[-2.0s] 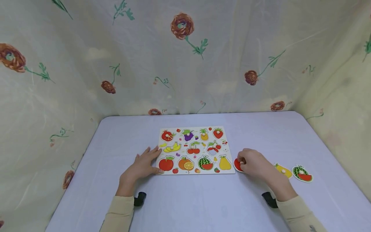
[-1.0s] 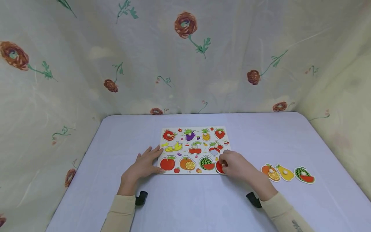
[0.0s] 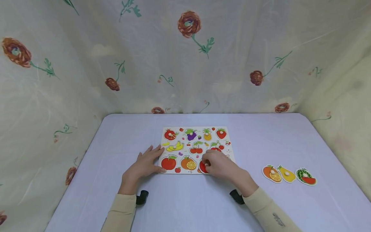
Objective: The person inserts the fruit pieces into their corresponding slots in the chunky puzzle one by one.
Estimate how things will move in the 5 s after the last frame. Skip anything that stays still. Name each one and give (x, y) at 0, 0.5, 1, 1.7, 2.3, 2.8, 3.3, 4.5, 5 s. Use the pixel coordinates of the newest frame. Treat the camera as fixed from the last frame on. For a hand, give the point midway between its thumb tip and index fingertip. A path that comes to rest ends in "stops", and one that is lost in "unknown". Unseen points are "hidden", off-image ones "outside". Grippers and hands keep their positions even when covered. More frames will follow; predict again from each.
red apple puzzle piece: (205, 166) (197, 166) (191, 165) (183, 165) (175, 164) (169, 164) stops
right hand: (211, 162) (202, 162) (196, 161) (188, 161) (181, 160) (175, 160) (173, 159) (172, 159) (176, 158)

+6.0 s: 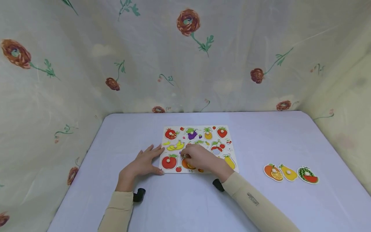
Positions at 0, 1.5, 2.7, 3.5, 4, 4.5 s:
right hand: (189, 155) (187, 154) (215, 157) (235, 160) (244, 161) (257, 160)

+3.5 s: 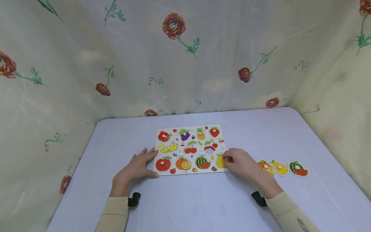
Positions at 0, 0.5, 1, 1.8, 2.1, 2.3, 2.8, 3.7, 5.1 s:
orange fruit puzzle piece: (266, 168) (266, 168) (266, 168) (266, 168) (265, 168) (265, 168) (258, 166) (241, 161) (208, 162)
right hand: (228, 158) (236, 159) (249, 157) (263, 162) (265, 163) (266, 164) (259, 162) (243, 157) (212, 158)

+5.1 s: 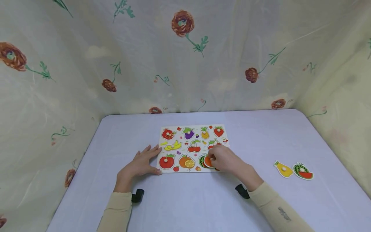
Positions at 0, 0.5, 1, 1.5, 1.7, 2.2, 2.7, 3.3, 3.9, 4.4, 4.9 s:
orange fruit puzzle piece: (212, 161) (204, 162) (197, 162) (191, 162) (189, 161) stops
right hand: (215, 158) (207, 159) (201, 159) (196, 158) (194, 158) (192, 158) (191, 158) (191, 158) (192, 159) (200, 158) (208, 160)

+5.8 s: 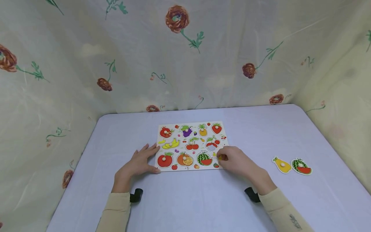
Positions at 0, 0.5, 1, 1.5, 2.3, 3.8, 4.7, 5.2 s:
watermelon puzzle piece: (301, 167) (301, 167) (301, 167) (301, 167) hidden (301, 166) (278, 155) (257, 153)
right hand: (223, 157) (229, 157) (238, 158) (252, 157) (278, 157) (298, 162) (276, 153) (256, 150)

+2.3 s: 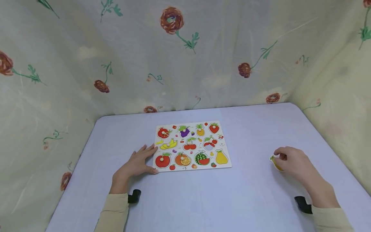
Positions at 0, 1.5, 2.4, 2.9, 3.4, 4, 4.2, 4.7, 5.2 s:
watermelon puzzle piece: hidden (297, 164) (274, 153) (254, 152) (236, 153) (220, 156) (216, 157) (207, 158) (203, 158)
right hand: (275, 155) (295, 160) (273, 152) (253, 149) (237, 150) (223, 154) (219, 154) (210, 155) (205, 155)

